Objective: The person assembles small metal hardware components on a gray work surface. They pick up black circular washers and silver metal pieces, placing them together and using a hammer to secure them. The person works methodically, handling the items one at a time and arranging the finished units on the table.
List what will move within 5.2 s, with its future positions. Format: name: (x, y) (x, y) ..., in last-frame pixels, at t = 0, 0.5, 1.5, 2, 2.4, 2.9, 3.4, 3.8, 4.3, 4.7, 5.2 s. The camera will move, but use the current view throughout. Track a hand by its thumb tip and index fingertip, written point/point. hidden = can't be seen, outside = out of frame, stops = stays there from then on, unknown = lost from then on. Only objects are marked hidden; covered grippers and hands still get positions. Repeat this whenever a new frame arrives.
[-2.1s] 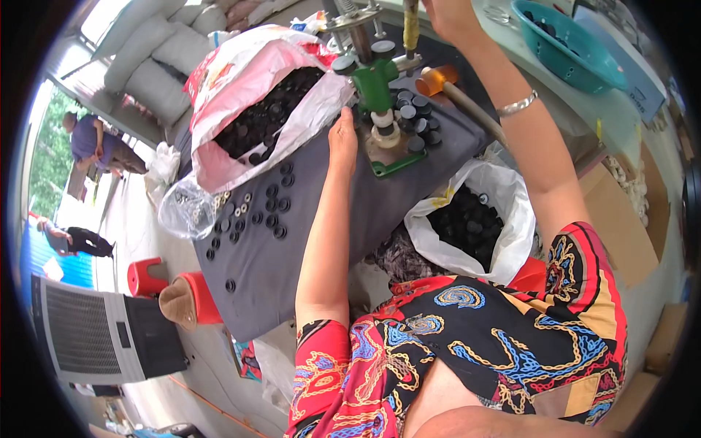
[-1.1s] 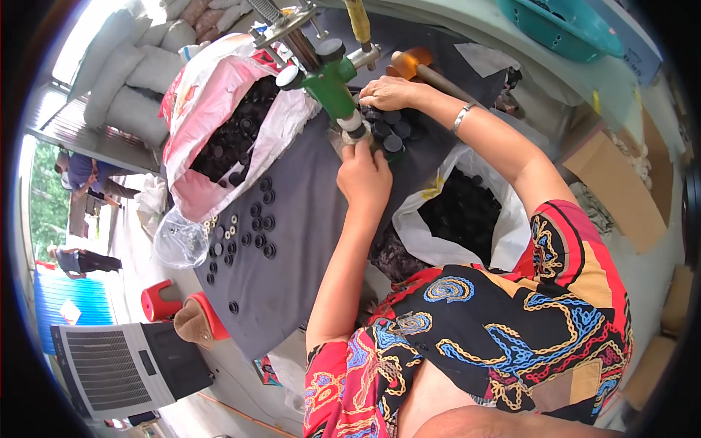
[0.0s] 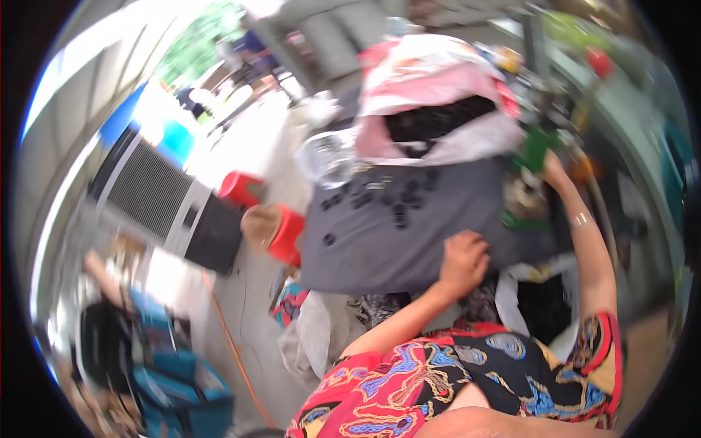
left hand: (485, 258)/(485, 245) (491, 260)/(490, 248) (490, 258)/(489, 249) (333, 301)/(339, 294) (281, 416)/(271, 410) (251, 367)/(229, 335) (351, 243)/(335, 228) (366, 246)/(352, 229) (344, 210)/(331, 201) (351, 204)/(358, 197) (363, 205)/(364, 201)
right hand: (530, 158)/(527, 149) (538, 164)/(537, 163) (572, 271)/(573, 269) (499, 307)/(503, 307) (463, 311)/(470, 310) (455, 304)/(462, 303) (423, 244)/(425, 240) (402, 232)/(396, 220) (400, 235)/(393, 219) (407, 197)/(405, 187) (434, 141)/(437, 131)

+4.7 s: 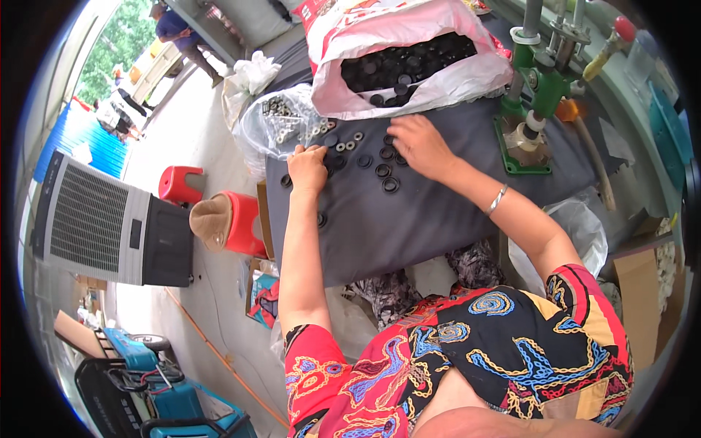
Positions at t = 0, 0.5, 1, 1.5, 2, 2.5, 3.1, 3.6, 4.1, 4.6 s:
handful of black plastic caps: hidden hidden hidden hidden hidden (412, 60) (416, 66) (441, 126) (436, 154) (443, 153)
left hand: (318, 159)/(325, 150) (335, 159)/(335, 154) (434, 160)/(426, 135) (382, 160)/(377, 144) (384, 81)/(382, 74) (405, 59)/(398, 63) (408, 63)/(403, 61) (434, 129)/(427, 121) (396, 172)/(399, 157) (414, 211)/(414, 191)
right hand: (396, 144)/(391, 132) (409, 78)/(411, 68) (409, 65)/(413, 46) (409, 59)/(428, 42) (441, 43)/(450, 43) (405, 57)/(418, 57) (424, 57)/(423, 56) (445, 127)/(449, 116) (465, 140)/(466, 121) (431, 202)/(422, 185)

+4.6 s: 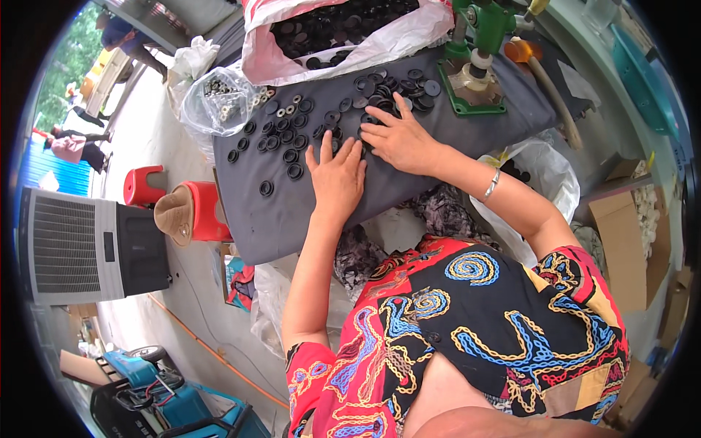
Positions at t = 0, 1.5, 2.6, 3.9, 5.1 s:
handful of black plastic caps: (383, 101) (384, 96) (393, 96) (387, 105) (396, 109)
left hand: (361, 163)/(358, 142) (339, 163)/(333, 144) (298, 167)/(290, 159) (322, 127)/(309, 106) (311, 169)/(292, 155)
right hand: (378, 151)/(366, 135) (347, 129)/(346, 130) (351, 143)/(351, 136) (340, 90)/(340, 87) (363, 84)/(359, 84)

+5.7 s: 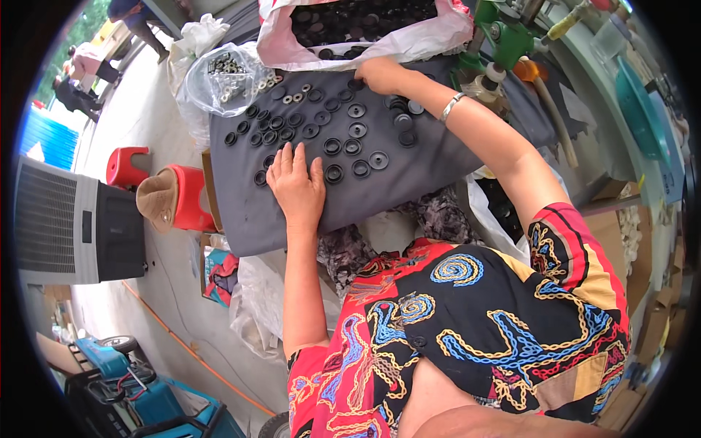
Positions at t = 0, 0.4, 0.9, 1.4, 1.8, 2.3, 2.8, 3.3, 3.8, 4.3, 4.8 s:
handful of black plastic caps: (399, 109) (410, 98) (400, 97) (404, 102) (405, 103) (403, 92) (407, 93) (408, 95) (403, 96) (407, 94) (406, 87)
left hand: (317, 160)/(300, 145) (317, 160)/(303, 147) (328, 163)/(313, 144) (372, 177)/(365, 149) (321, 176)/(303, 155) (325, 172)/(303, 157) stops
right hand: (369, 77)/(361, 75) (400, 128)/(394, 116) (414, 121)/(406, 108) (422, 139)/(418, 134) (394, 129)/(393, 121) (394, 125)/(393, 113) (393, 114)/(390, 109) (381, 152)/(374, 122) (375, 118)/(372, 99) (360, 128)/(356, 106) (404, 112)/(393, 93)

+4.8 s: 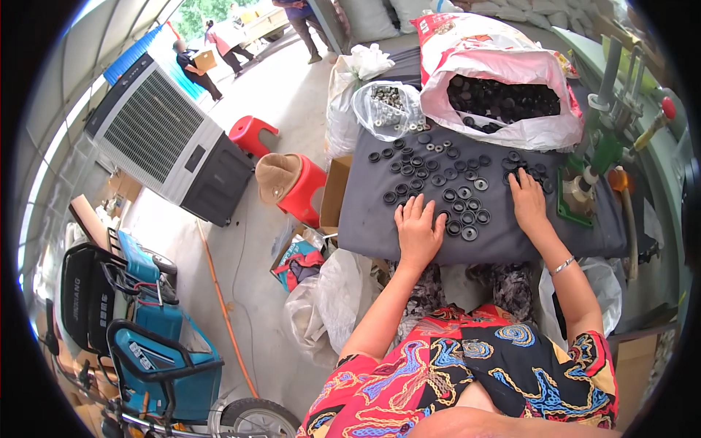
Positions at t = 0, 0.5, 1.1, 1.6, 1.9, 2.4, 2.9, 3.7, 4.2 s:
right hand: (518, 193)/(514, 174) (520, 191)/(517, 178) (517, 191)/(511, 177) (522, 197)/(520, 188) (521, 203)/(522, 188) (505, 201)/(508, 192) (506, 173)/(507, 167) (499, 158)/(502, 161) (524, 185)/(527, 179)

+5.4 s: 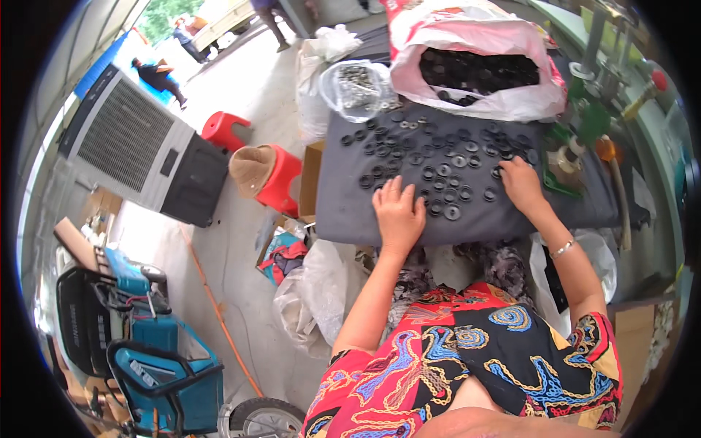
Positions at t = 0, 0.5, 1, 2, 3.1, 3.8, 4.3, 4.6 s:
right hand: (500, 172)/(499, 166) (484, 151)/(485, 148) (480, 135)/(480, 133) (488, 135)/(494, 133) (492, 140)/(495, 136) (491, 151)/(497, 147) (500, 135)/(496, 132) (500, 157)/(498, 155)

